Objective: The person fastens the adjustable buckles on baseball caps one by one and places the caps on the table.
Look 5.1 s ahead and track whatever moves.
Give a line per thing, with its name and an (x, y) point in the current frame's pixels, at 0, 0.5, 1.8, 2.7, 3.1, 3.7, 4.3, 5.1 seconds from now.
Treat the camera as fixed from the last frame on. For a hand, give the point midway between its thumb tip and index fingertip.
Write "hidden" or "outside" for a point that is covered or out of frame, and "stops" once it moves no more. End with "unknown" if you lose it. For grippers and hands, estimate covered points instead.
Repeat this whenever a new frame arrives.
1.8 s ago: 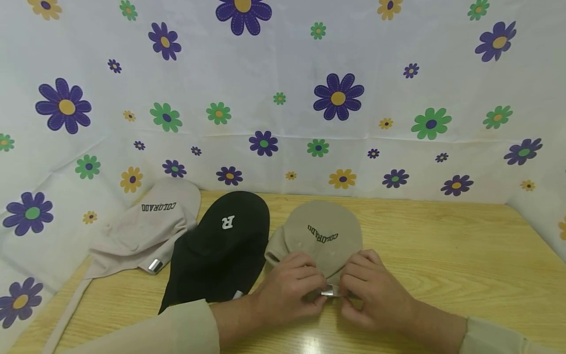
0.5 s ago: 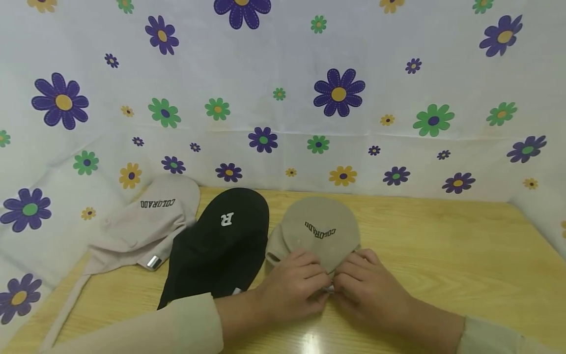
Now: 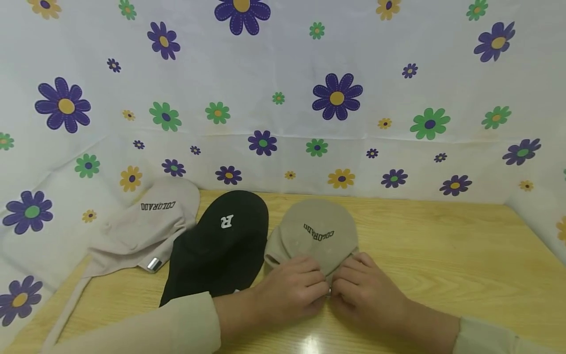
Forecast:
left hand: (312, 284) (312, 282) (310, 267) (306, 268) (302, 269) (306, 265) stops
right hand: (321, 285) (327, 285) (332, 282) (330, 287) (324, 281) (318, 271) stops

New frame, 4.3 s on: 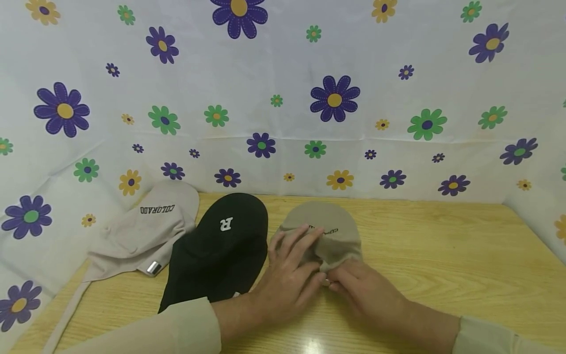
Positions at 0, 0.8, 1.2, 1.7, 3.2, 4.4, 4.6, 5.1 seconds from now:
tan Colorado baseball cap: (319, 243) (319, 244) (319, 245) (320, 246) (326, 249) (345, 245) (354, 244) (379, 244)
left hand: (311, 267) (307, 265) (306, 265) (306, 267) (310, 264) (313, 272) (309, 273) (294, 273)
right hand: (317, 277) (319, 274) (323, 274) (318, 269) (320, 276) (340, 275) (348, 275) (372, 274)

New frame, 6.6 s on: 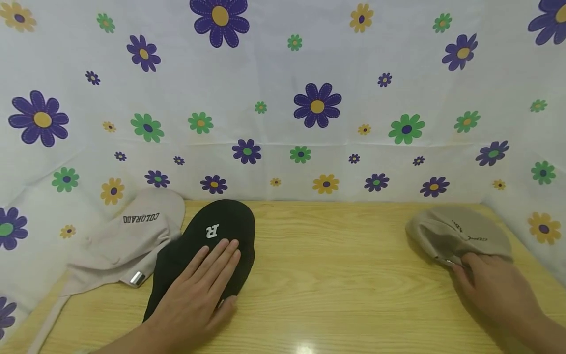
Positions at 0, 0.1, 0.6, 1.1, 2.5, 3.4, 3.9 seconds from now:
tan Colorado baseball cap: (457, 238) (460, 238) (469, 236) (470, 234) (473, 241) stops
black baseball cap with white R: (203, 263) (203, 263) (203, 263) (203, 263) (214, 259) (240, 260) (251, 261)
left hand: (233, 268) (227, 266) (200, 258) (174, 257) (180, 261) (204, 260) (220, 258)
right hand: (440, 264) (442, 263) (454, 263) (446, 260) (413, 267) (396, 271) (394, 273)

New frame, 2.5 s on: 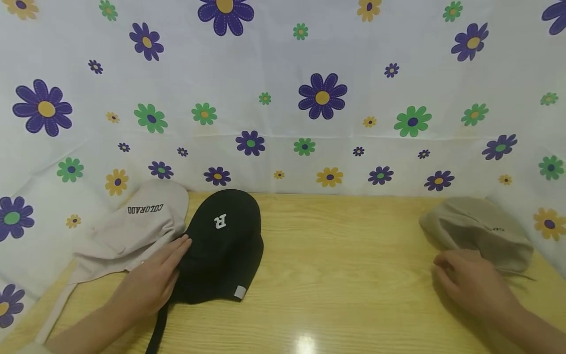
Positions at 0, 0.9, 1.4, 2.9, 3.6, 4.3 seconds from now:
black baseball cap with white R: (218, 250) (243, 251) (255, 252) (284, 250) (302, 250) (317, 251)
left hand: (184, 251) (208, 251) (223, 248) (251, 249) (270, 248) (287, 250)
right hand: (416, 260) (399, 264) (396, 266) (359, 262) (345, 263) (332, 271)

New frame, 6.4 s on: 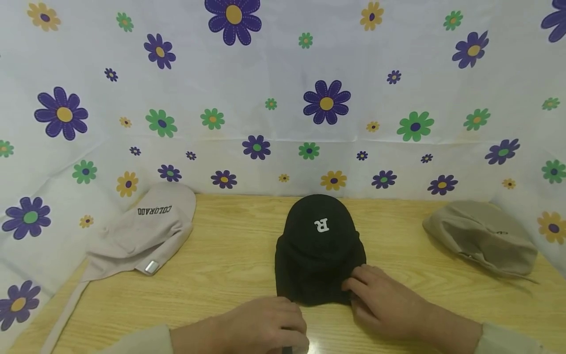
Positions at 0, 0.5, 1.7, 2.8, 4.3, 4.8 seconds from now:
black baseball cap with white R: (320, 254) (319, 254) (320, 255) (315, 248) (312, 243) (312, 243)
left hand: (293, 339) (295, 342) (313, 324) (303, 302) (300, 288) (300, 286)
right hand: (334, 288) (332, 289) (334, 291) (330, 283) (324, 279) (325, 279)

